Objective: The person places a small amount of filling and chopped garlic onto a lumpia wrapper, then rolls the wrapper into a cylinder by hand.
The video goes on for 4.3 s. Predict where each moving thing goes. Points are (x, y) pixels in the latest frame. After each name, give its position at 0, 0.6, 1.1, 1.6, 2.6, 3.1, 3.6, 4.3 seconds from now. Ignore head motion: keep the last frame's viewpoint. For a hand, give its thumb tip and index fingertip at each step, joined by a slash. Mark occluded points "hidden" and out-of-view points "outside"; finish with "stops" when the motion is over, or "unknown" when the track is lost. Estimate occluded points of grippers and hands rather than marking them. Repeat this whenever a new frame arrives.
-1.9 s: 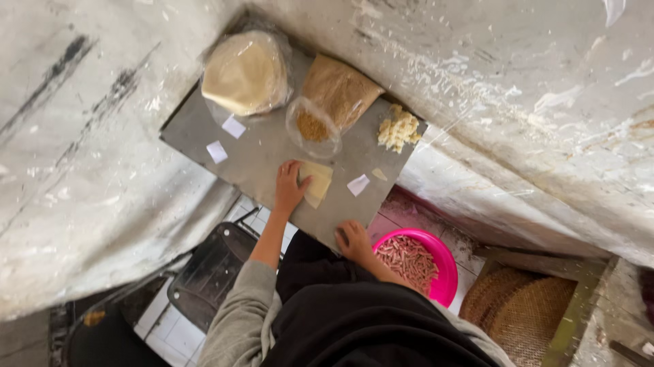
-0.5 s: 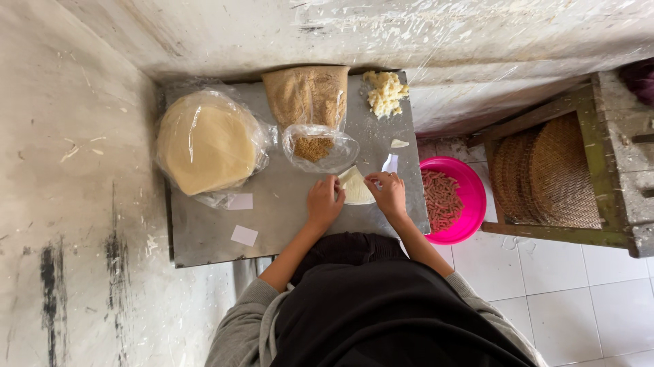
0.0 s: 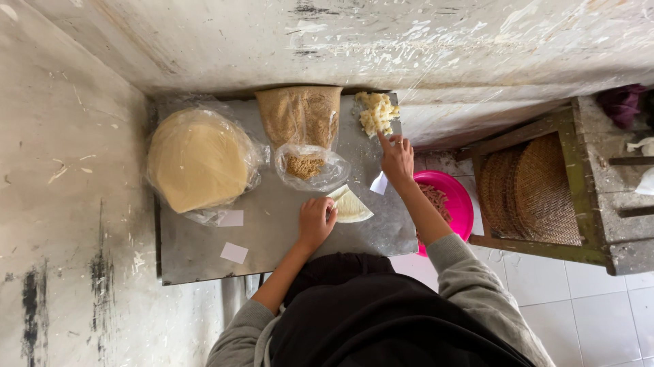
right hand: (388, 152)/(379, 133) (369, 180)/(359, 179) (362, 201)/(350, 188) (367, 210)/(350, 190) (390, 157)/(380, 134) (382, 183)/(363, 169) (370, 209)/(355, 188) (364, 216)/(351, 189)

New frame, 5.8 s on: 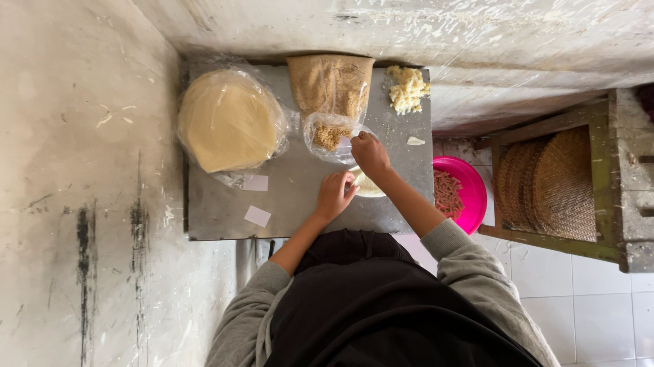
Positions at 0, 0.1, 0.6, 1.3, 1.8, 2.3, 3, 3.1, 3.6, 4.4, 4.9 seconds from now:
folded white paper scoop: (345, 142) (341, 140) (348, 143) (373, 184) (391, 173) (408, 162) stops
right hand: (355, 146)/(355, 146) (347, 143)/(348, 142) (353, 145)/(352, 141) (383, 187)/(377, 181) (385, 189)/(384, 188) (404, 179)/(409, 172) (383, 186)/(391, 176) (374, 186)/(380, 174) (371, 194)/(371, 182) (370, 184)/(373, 180) (371, 183)/(372, 180)

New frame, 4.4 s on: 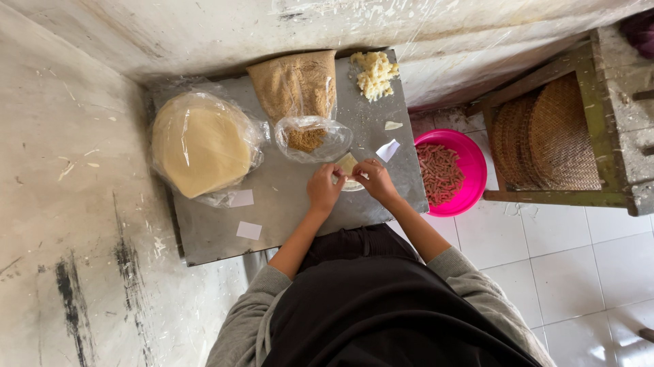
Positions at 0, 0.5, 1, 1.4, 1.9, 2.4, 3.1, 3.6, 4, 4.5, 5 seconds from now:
left hand: (345, 177)/(339, 173) (345, 177)/(342, 175) (345, 177)/(336, 173) (346, 177)/(340, 172) (342, 174)/(333, 166) (327, 179)/(317, 172) (334, 179)/(328, 178) stops
right hand: (353, 178)/(356, 173) (354, 177)/(354, 174) (353, 183)/(352, 178) (352, 178)/(351, 176) (360, 187)/(350, 177) (369, 178)/(362, 148) (441, 141)/(442, 131) (399, 118)/(382, 93) (386, 131)/(380, 127) (362, 175)/(353, 162) (369, 184)/(358, 171)

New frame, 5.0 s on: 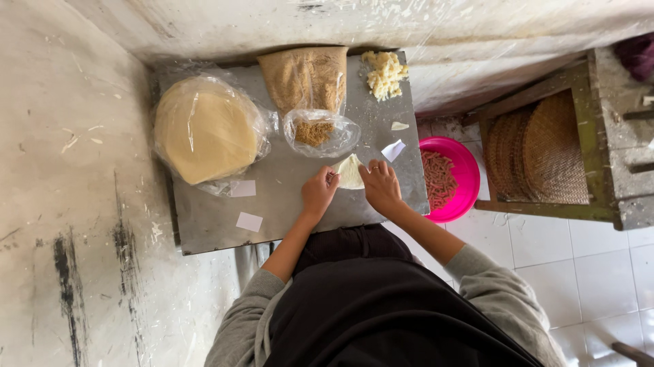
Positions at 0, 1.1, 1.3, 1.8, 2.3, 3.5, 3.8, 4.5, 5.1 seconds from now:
folded white paper scoop: (393, 150) (393, 152) (390, 158) (327, 130) (343, 141) (384, 154) (390, 154) stops
left hand: (340, 174)/(333, 175) (341, 176)/(336, 176) (342, 177)/(337, 176) (341, 178)/(336, 176) (342, 176)/(336, 176) (337, 178)/(335, 172) (344, 183)/(338, 167) (345, 192)/(347, 176) (350, 172)/(346, 170)
right hand: (372, 180)/(363, 166) (403, 159)/(392, 145) (394, 153)/(393, 146) (328, 130)/(331, 121) (341, 142)/(348, 136) (389, 155)/(392, 147) (374, 174)/(384, 170) (363, 185)/(361, 178) (359, 177)/(359, 172)

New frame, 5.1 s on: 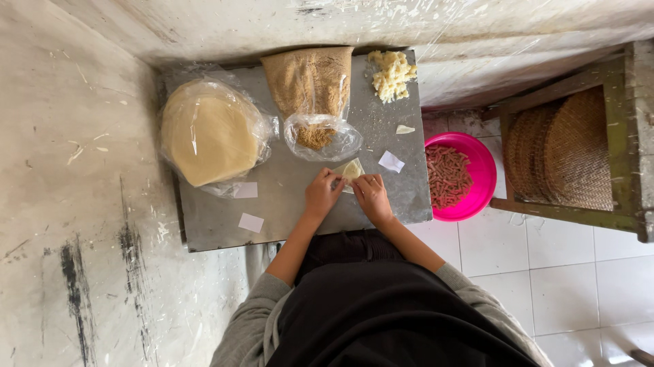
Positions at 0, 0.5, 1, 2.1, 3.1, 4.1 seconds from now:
pale lumpia wrapper: (348, 173) (347, 174) (347, 169) (343, 170) (344, 170) (375, 179)
left hand: (345, 180)/(341, 177) (339, 182)/(340, 178) (342, 175)/(337, 173) (339, 176)/(336, 173) (338, 171)/(335, 168) (333, 181)/(326, 173)
right hand: (353, 185)/(354, 181) (352, 186)/(348, 179) (348, 177)/(355, 176) (345, 180)/(347, 175) (350, 176)/(349, 171) (386, 183)/(377, 180)

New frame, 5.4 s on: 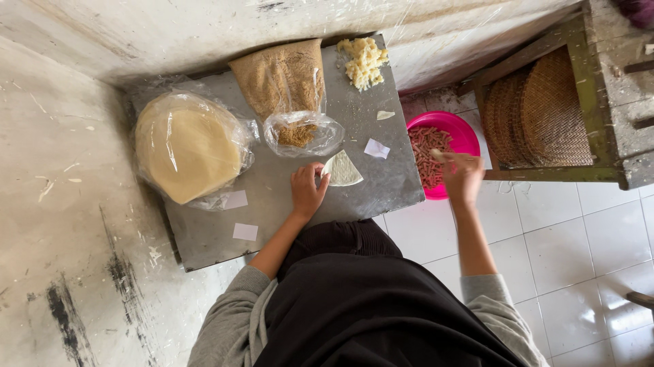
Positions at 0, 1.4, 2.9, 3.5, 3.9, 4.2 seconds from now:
right hand: (443, 157)/(439, 157) (363, 164)/(344, 154) (360, 180)/(343, 155) (358, 178)/(346, 152) (361, 184)/(356, 160) (357, 193)/(352, 170)

